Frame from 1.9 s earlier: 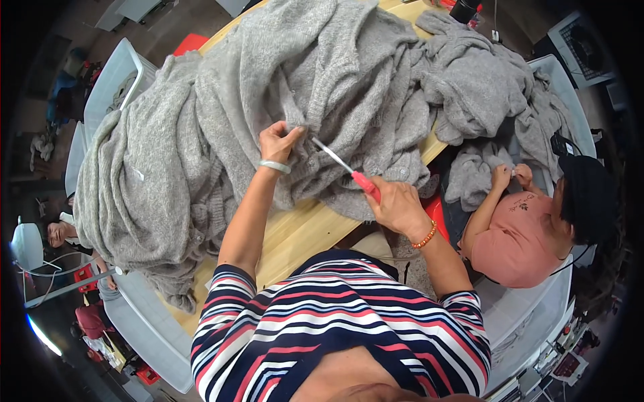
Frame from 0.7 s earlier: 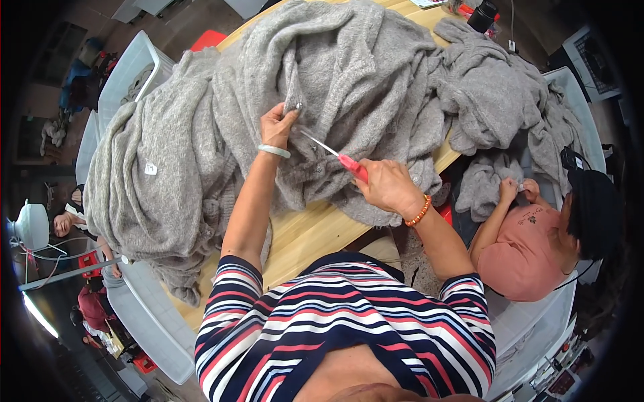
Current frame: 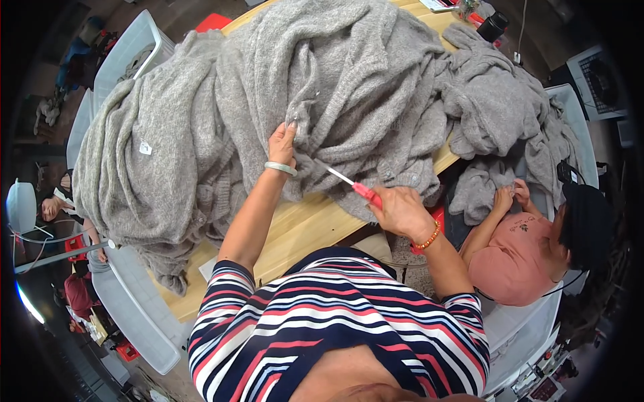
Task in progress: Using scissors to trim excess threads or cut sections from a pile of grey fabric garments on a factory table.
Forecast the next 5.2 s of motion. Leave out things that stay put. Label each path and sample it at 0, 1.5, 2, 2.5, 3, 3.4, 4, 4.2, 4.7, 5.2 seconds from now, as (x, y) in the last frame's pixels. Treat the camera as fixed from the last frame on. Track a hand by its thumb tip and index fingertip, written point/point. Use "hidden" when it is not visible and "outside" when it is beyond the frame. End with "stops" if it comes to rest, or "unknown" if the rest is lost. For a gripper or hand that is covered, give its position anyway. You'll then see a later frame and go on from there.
red-handled air blow gun: (364, 192) (426, 85) (414, 99) (423, 114) (430, 87) (427, 72) (421, 79) (420, 109) (410, 147) (387, 172)
grey knit cardigan: (307, 85) (323, 78) (320, 79) (323, 71) (314, 79) (318, 75) (317, 78) (316, 79) (316, 76) (322, 80)
left hand: (294, 123)/(300, 122) (356, 89)/(348, 77) (352, 94)/(353, 85) (366, 65)/(362, 64) (369, 35)/(353, 29) (373, 28)/(369, 29) (361, 36)/(358, 37) (359, 67)/(357, 68) (332, 102)/(333, 105) (257, 137)/(252, 140)
right hand: (372, 206)/(376, 194) (432, 102)/(436, 98) (422, 113)/(424, 106) (430, 125)/(430, 116) (432, 99)/(434, 92) (430, 84)/(434, 80) (426, 91)/(431, 89) (426, 120)/(428, 114) (414, 164)/(415, 150) (395, 186)/(398, 174)

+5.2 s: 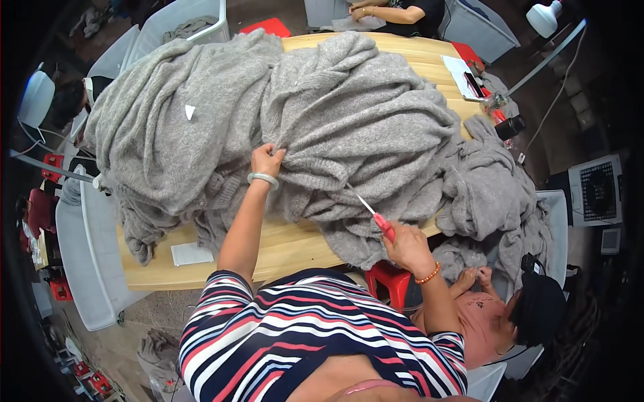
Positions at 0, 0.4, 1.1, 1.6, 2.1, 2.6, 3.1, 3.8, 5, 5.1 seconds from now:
red-handled air blow gun: (382, 224) hidden hidden (499, 214) (433, 197) (415, 203) (394, 142) (358, 115) (349, 214) (348, 216)
grey knit cardigan: (352, 126) (368, 131) (481, 159) (486, 190) stops
grey knit cardigan: hidden hidden (373, 129) (373, 129) (346, 129) (334, 122) (333, 126) (306, 126) (325, 127) (326, 128)
left hand: (282, 151)/(275, 152) (364, 230)/(367, 228) (443, 224)/(450, 217) (390, 217)/(394, 209) (294, 195)/(290, 170) (264, 143)/(287, 141) (353, 187)/(368, 175) (280, 207)/(267, 183) (304, 175)/(296, 157) (304, 176)/(297, 162)
right hand: (386, 237)/(391, 228) (373, 226)/(377, 223) (509, 193)/(506, 179) (490, 211)/(489, 217) (425, 203)/(426, 209) (406, 211)/(410, 209) (393, 155)/(395, 159) (355, 128)/(360, 121) (353, 225)/(353, 211) (353, 228)/(354, 213)

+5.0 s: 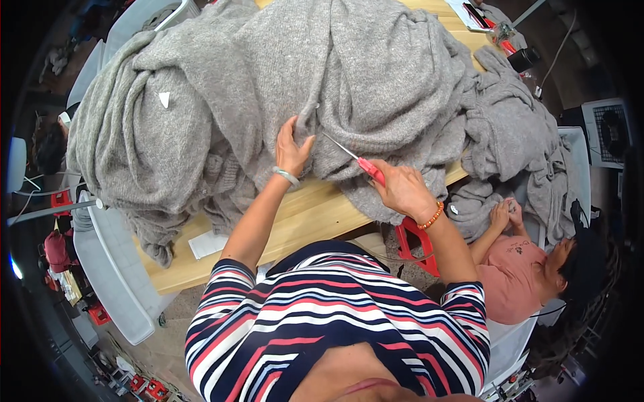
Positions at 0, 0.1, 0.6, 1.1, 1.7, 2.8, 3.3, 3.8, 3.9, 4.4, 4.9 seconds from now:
red-handled air blow gun: (369, 169) (368, 171) (360, 185) (351, 201) (350, 205) (380, 169) (415, 152) (449, 159) (425, 158) (295, 77) (326, 17)
grey knit cardigan: (322, 75) (323, 77) (319, 79) (319, 79) (314, 79) (316, 74) (307, 74) (354, 86) (353, 86) (359, 73) (360, 79)
left hand: (309, 133)/(296, 116) (309, 134)/(298, 120) (302, 132)/(301, 128) (298, 157)/(295, 156) (297, 156)/(299, 152) (277, 153)/(258, 145) (231, 95)/(229, 93) (410, 192)/(413, 181) (405, 194)/(408, 183) (341, 158)/(329, 149) (344, 148)/(335, 142)
right hand: (376, 181)/(372, 164) (376, 184)/(373, 166) (368, 198)/(368, 187) (362, 210)/(364, 200) (361, 217)/(364, 211) (381, 183)/(382, 169) (406, 164)/(407, 143) (444, 170)/(443, 149) (424, 167)/(419, 144) (297, 102)/(309, 87) (325, 44)/(333, 43)

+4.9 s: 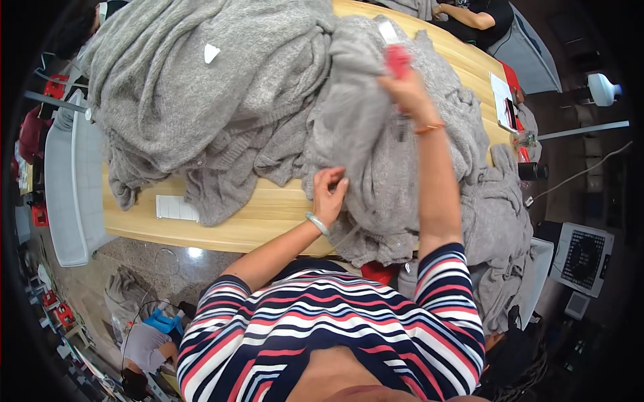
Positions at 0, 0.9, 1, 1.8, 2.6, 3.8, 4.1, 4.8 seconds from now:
red-handled air blow gun: (396, 61) (465, 240) (463, 242) (407, 262) (405, 248) (404, 216) (396, 216) (405, 189)
grey knit cardigan: (387, 126) (428, 124) (431, 119) (417, 135) (414, 135) (424, 128) (420, 129) (427, 117)
left hand: (345, 182)/(340, 172) (423, 192)/(421, 176) (417, 195)/(416, 182) (403, 177)/(397, 178) (399, 168)/(400, 173) (394, 140)/(394, 145) (392, 139)/(393, 144) (396, 116)/(398, 120)
right hand: (382, 84)/(388, 86) (455, 233)/(457, 234) (453, 236)/(455, 235) (399, 266)/(408, 258) (398, 254)/(407, 250) (394, 228)/(405, 222) (392, 226)/(402, 219) (399, 202)/(408, 200)

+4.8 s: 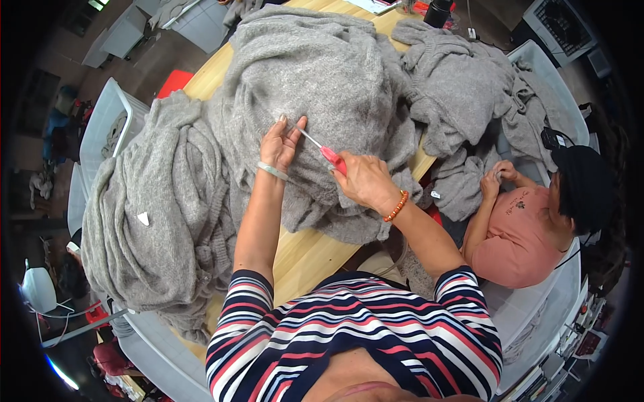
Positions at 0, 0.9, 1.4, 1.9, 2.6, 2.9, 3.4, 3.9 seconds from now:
red-handled air blow gun: (332, 158) (380, 181) (389, 204) (385, 205) (448, 149) (466, 131) (487, 109) (433, 120)
grey knit cardigan: (307, 85) (312, 101) (312, 104) (313, 105) (346, 100) (413, 60) (458, 78) (458, 78)
grey knit cardigan: hidden hidden hidden hidden hidden (309, 130) (309, 130) (286, 111)
left hand: (280, 117)/(286, 117) (315, 147)/(319, 150) (323, 155)/(323, 159) (326, 159)/(326, 163) (437, 211)/(439, 197) (432, 141)/(435, 138) (364, 152)/(359, 133) (332, 193)/(328, 177)
right hand: (337, 172)/(345, 161) (377, 196)/(382, 184) (386, 221)/(393, 208) (384, 219)/(393, 205) (419, 167)/(420, 143) (455, 85)/(453, 71) (477, 106)/(480, 108) (425, 128)/(426, 114)

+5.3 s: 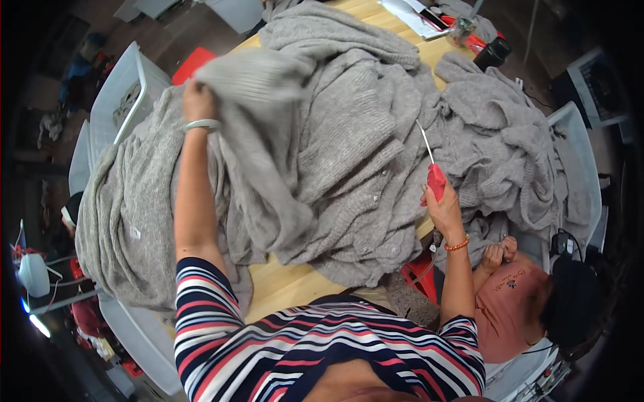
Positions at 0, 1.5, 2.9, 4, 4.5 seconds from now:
red-handled air blow gun: (436, 179) (357, 243) (322, 288) (325, 254) (316, 283)
grey knit cardigan: (267, 131) (249, 176) (251, 191) (245, 183) (242, 184)
left hand: (207, 88)/(206, 83) (291, 199)/(291, 188) (279, 258)/(277, 245) (274, 224)/(270, 209) (267, 226)/(265, 211)
right hand: (425, 187)/(429, 169) (358, 255)/(356, 230) (331, 298)/(330, 282) (327, 268)/(326, 250) (323, 295)/(322, 279)

